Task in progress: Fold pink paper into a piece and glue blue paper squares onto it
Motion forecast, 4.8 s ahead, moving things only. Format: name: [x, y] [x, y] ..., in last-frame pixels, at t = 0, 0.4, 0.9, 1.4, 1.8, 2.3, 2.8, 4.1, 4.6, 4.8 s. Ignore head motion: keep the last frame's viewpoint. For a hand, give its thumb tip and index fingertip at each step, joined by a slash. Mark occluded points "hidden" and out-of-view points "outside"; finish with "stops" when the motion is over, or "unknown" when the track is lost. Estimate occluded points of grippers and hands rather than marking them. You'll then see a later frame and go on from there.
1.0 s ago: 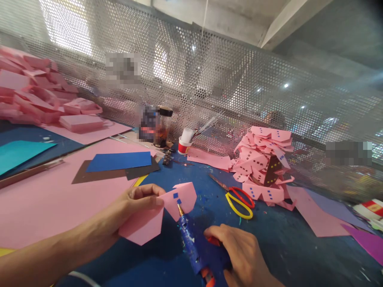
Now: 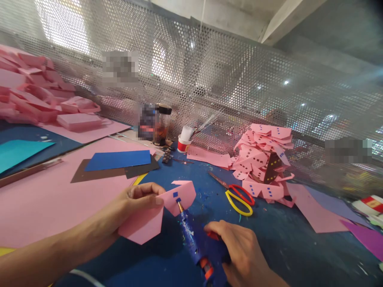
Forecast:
folded pink paper piece with blue squares: [166, 201] [166, 201] [166, 201] [166, 201] [166, 201] [165, 201] [166, 200] [199, 235] [195, 236] [196, 240]
blue hot glue gun: [198, 243] [197, 245] [198, 244] [199, 244] [198, 244] [199, 242] [198, 244] [249, 270] outside outside
left hand: [167, 199]/[164, 202] [169, 198]/[166, 202] [168, 199]/[167, 202] [169, 199]/[165, 201] [168, 198]/[166, 201] [167, 199]/[164, 200] [168, 198]/[163, 201] [208, 229]/[200, 220] [202, 232]/[195, 226] [203, 235]/[197, 229]
right hand: [204, 257]/[205, 234] [207, 258]/[205, 235] [207, 257]/[206, 235] [206, 254]/[206, 233] [208, 256]/[206, 234] [209, 253]/[206, 234] [214, 258]/[206, 236] [254, 286]/[249, 270] outside outside

